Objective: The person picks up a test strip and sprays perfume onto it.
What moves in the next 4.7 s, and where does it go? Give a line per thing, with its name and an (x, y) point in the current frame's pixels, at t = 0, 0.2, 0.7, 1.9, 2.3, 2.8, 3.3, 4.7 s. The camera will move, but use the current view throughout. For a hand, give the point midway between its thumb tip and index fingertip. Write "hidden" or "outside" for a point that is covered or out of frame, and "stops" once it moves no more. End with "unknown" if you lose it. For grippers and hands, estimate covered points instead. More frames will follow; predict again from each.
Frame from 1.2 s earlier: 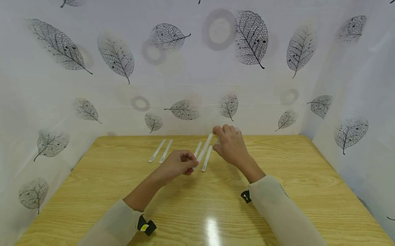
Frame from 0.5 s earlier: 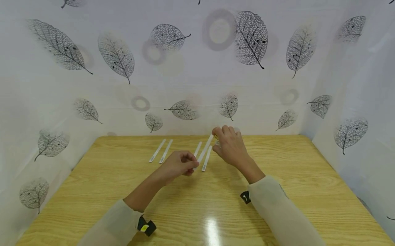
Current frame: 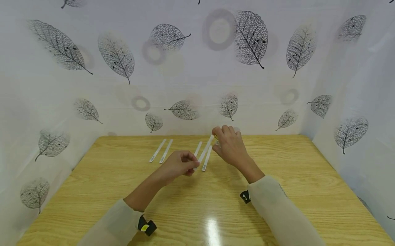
white paper test strip: (206, 149) (206, 150) (205, 150) (197, 149) (187, 149) (182, 148) (179, 147) (178, 149)
left hand: (198, 164) (198, 165) (198, 165) (189, 162) (182, 160) (178, 158) (175, 156) (172, 157)

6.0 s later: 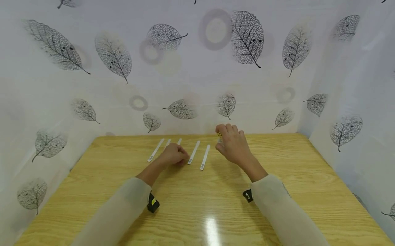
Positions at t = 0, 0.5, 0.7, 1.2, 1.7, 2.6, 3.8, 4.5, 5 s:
white paper test strip: (194, 152) (194, 152) (194, 151) (198, 152) (196, 152) (197, 150) (199, 145) (205, 149) (205, 149)
left hand: (188, 158) (189, 161) (189, 161) (189, 162) (189, 162) (189, 162) (193, 159) (198, 165) (197, 167)

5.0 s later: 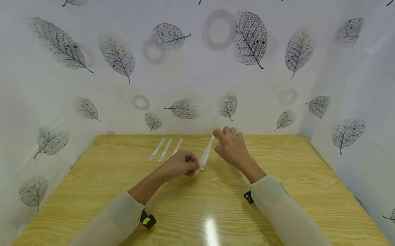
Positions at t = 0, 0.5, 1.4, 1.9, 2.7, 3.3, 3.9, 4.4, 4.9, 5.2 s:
white paper test strip: (207, 150) (206, 150) (207, 151) (206, 151) (206, 152) (202, 152) (194, 150) (186, 149) (183, 152) (182, 151)
left hand: (198, 167) (199, 167) (199, 167) (199, 168) (199, 167) (197, 166) (190, 162) (183, 160) (179, 159) (179, 158)

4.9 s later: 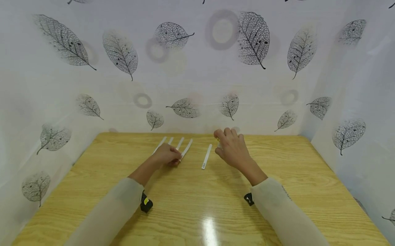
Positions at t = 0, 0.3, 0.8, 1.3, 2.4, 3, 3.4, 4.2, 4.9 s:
left hand: (181, 158) (181, 157) (180, 157) (184, 156) (199, 165) (202, 167) (203, 168) (200, 167) (200, 167)

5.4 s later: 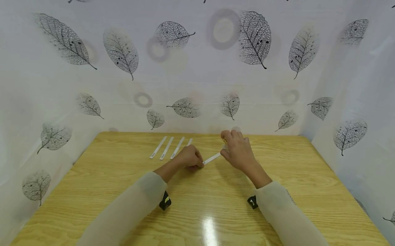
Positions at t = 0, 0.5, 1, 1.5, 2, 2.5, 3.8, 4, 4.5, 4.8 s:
white paper test strip: (212, 159) (213, 158) (210, 151) (210, 151) (212, 152) hidden (212, 154) stops

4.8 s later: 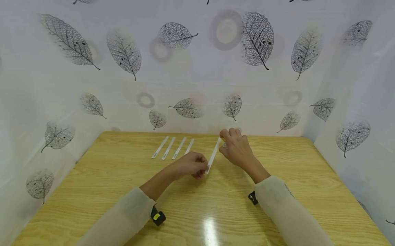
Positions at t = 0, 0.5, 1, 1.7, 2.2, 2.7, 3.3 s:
white paper test strip: (214, 155) (212, 155) (210, 153) (204, 148) (202, 147) (200, 148) (201, 150)
left hand: (208, 168) (206, 168) (204, 167) (200, 161) stops

